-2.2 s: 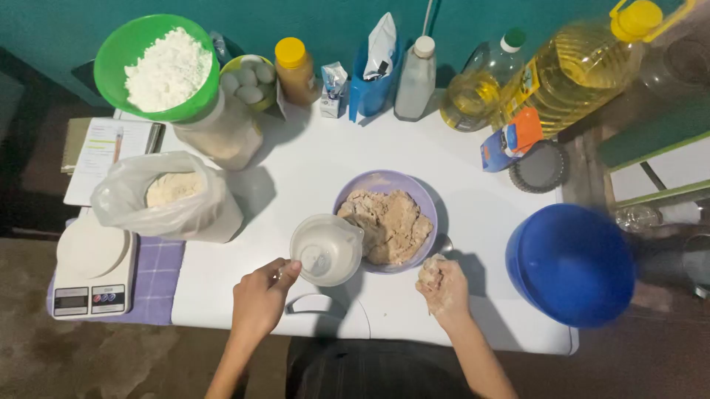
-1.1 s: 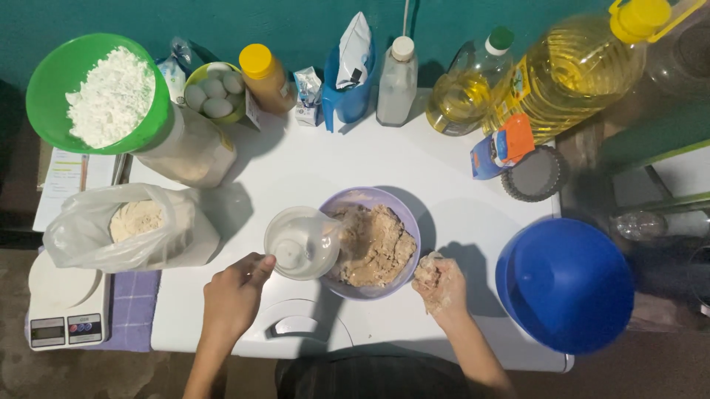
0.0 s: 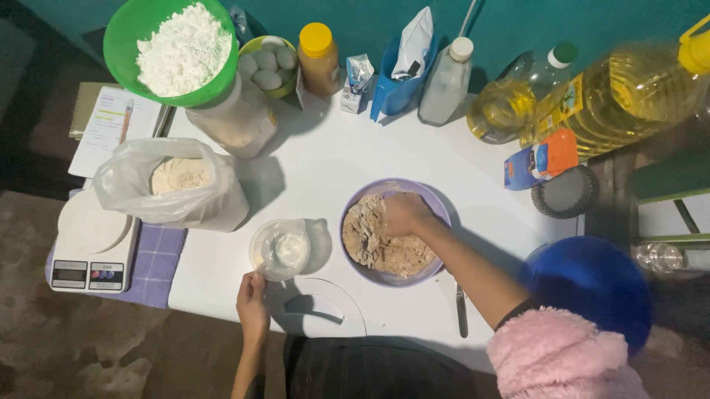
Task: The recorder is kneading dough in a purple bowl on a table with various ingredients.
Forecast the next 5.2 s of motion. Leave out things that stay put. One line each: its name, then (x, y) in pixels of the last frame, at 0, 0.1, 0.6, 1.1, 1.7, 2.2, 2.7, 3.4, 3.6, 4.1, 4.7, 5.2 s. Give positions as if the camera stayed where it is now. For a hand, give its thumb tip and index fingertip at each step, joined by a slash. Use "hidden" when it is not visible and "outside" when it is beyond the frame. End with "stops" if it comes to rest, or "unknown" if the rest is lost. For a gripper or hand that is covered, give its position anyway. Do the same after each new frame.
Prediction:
purple mixing bowl: (395, 232) (395, 232) (395, 232) (397, 223) (400, 240) (403, 249) (402, 252) (407, 253) (408, 250) (413, 257) (408, 252) (414, 257)
brown dough: (386, 236) (387, 236) (390, 232) (389, 228) (392, 243) (393, 242) (394, 248) (405, 252) (405, 255) stops
left hand: (256, 274)/(266, 282) (250, 271)/(260, 277) (337, 262)/(322, 244) (353, 226)/(345, 206) (345, 212)/(355, 200) (358, 214)/(368, 207) (356, 213)/(367, 205) (367, 223)/(370, 213) (364, 220)/(370, 211) (372, 215)/(378, 209) (374, 211)/(379, 205) (376, 218)/(380, 210)
right hand: (382, 232)/(387, 221) (382, 232)/(394, 217) (394, 268)/(395, 195) (392, 233)/(400, 219) (400, 262)/(403, 235) (396, 279)/(400, 261) (398, 264)/(397, 258) (374, 244)/(388, 217) (374, 245)/(396, 236) (389, 249)/(391, 234) (403, 258)/(401, 242) (403, 269)/(402, 241)

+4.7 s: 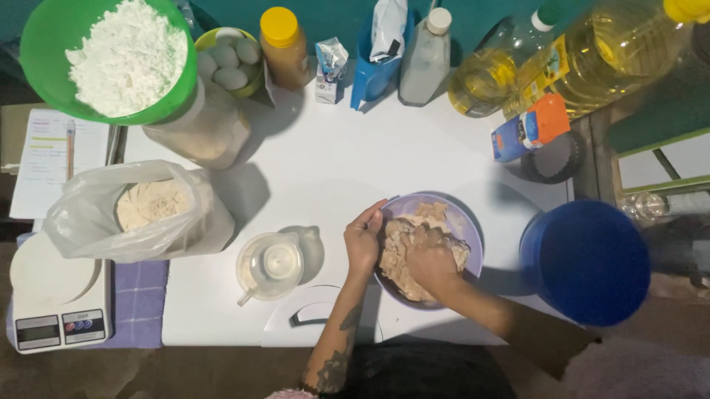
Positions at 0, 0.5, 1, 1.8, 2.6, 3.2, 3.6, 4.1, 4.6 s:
left hand: (381, 210)/(384, 203) (384, 218)/(386, 207) (379, 222)/(386, 208) (392, 195)/(401, 191) (389, 208)/(395, 197) (390, 199)/(399, 193) (393, 199)/(401, 192) (394, 195)/(404, 190) (386, 197)/(395, 192)
right hand: (415, 252)/(410, 236) (419, 266)/(413, 236) (402, 204)/(403, 209) (439, 277)/(415, 259) (433, 255)/(428, 244) (420, 280)/(424, 258) (427, 277)/(421, 244) (423, 252)/(418, 244) (434, 262)/(419, 260)

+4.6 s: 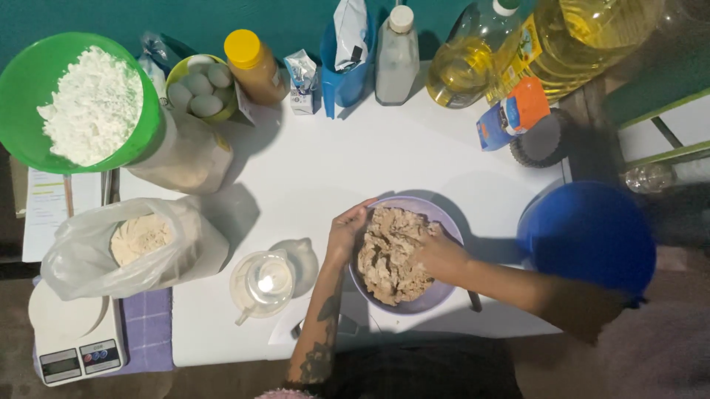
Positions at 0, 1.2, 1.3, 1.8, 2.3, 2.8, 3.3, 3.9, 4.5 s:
purple mixing bowl: (406, 255) (391, 257) (391, 259) (393, 255) (396, 241) (391, 247) (394, 243) (397, 240) (401, 241)
brown dough: (397, 254) (385, 260) (385, 262) (384, 257) (392, 250) (386, 250) (389, 247) (395, 249) (399, 243)
left hand: (366, 208)/(375, 202) (336, 252)/(333, 233) (333, 255)/(336, 237) (339, 212)/(353, 204) (341, 202)/(351, 194) (342, 213)/(348, 202) (334, 234)/(339, 215) (350, 193)/(365, 187) (355, 198)/(367, 188)
right hand: (424, 268)/(409, 266) (386, 255)/(388, 224) (374, 241)/(378, 227) (376, 254)/(364, 226) (411, 269)/(391, 257) (398, 256)/(385, 244) (355, 233)/(357, 217) (411, 274)/(387, 259) (383, 254)/(383, 249)

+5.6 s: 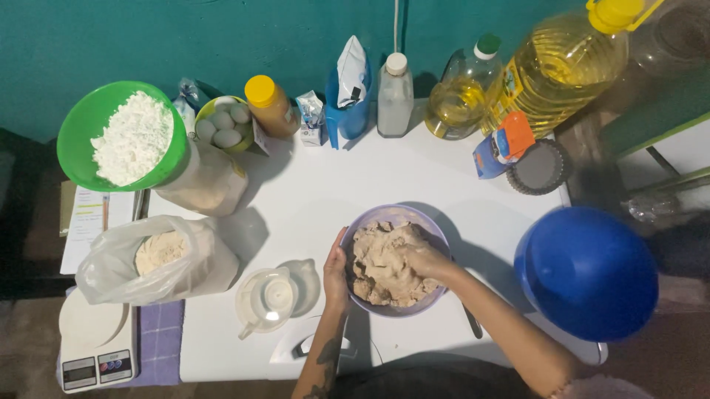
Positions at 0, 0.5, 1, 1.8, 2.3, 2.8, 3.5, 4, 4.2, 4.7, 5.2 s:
left hand: (339, 246)/(345, 230) (340, 246)/(346, 230) (343, 247)/(349, 232) (336, 249)/(339, 235) (339, 214)/(351, 208) (345, 211)/(356, 206) (347, 225)/(354, 213) (332, 250)/(340, 229) (334, 246)/(341, 229) (331, 224)/(344, 213) (340, 225)/(347, 218)
right hand: (396, 253)/(400, 227) (402, 245)/(408, 221) (369, 243)/(375, 227) (379, 228)/(383, 222) (363, 260)/(351, 247) (404, 285)/(383, 263) (385, 268)/(382, 232) (356, 253)/(352, 240) (389, 245)/(385, 232) (361, 237)/(356, 231) (401, 287)/(383, 259)

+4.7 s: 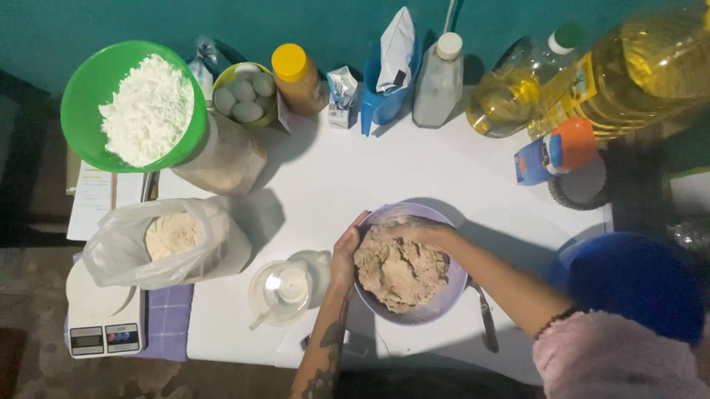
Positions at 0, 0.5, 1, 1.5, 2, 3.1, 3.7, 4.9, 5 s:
purple mixing bowl: (408, 263) (409, 273) (409, 275) (413, 271) (418, 269) (421, 276) (429, 286) (413, 276) (410, 276)
brown dough: (401, 267) (409, 285) (407, 281) (405, 274) (410, 273) (415, 273) (424, 284) (415, 289) (412, 288)
left hand: (354, 228)/(366, 215) (362, 228)/(369, 220) (365, 229)/(375, 222) (368, 232)/(377, 222) (364, 228)/(378, 218) (365, 246)/(371, 234) (368, 268)/(376, 249) (363, 230)/(374, 222) (364, 231)/(372, 222)
right hand: (382, 242)/(375, 232) (423, 301)/(405, 270) (394, 300)/(388, 266) (402, 287)/(391, 245) (381, 269)/(378, 255) (414, 285)/(400, 268) (391, 269)/(386, 251) (402, 259)/(409, 265) (410, 264)/(419, 271)

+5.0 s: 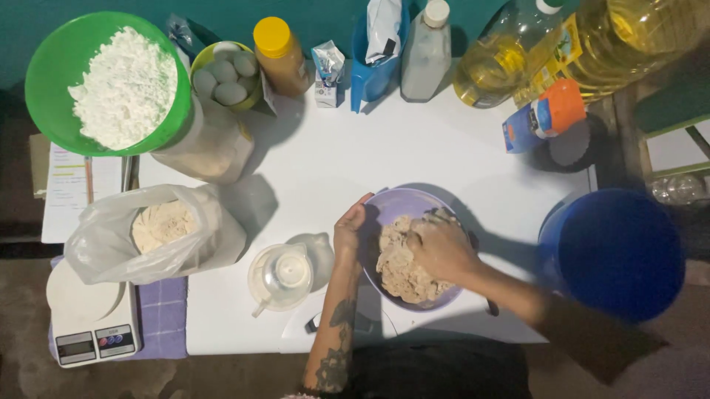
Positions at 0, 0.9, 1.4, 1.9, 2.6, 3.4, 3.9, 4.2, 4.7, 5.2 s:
purple mixing bowl: (413, 248) (424, 260) (418, 245) (411, 239) (418, 242) (416, 242) (415, 237) (413, 239) (419, 235) (417, 228)
brown dough: (415, 259) (417, 261) (406, 249) (413, 250) (408, 242) (401, 245) (410, 252) (405, 242) (419, 240) (406, 235)
left hand: (364, 205)/(371, 195) (371, 258)/(367, 237) (369, 195)/(386, 186) (369, 188)/(382, 181) (372, 199)/(383, 189) (360, 205)/(369, 194) (362, 197)/(368, 187) (360, 201)/(369, 191) (364, 230)/(354, 217) (362, 192)/(371, 180)
right hand: (413, 236)/(421, 242) (409, 219)/(409, 208) (391, 251)/(382, 241) (408, 261)/(405, 237) (375, 258)/(375, 246) (380, 221)/(374, 224) (402, 245)/(403, 227) (375, 241)/(372, 221) (419, 224)/(419, 199) (382, 223)/(372, 211)

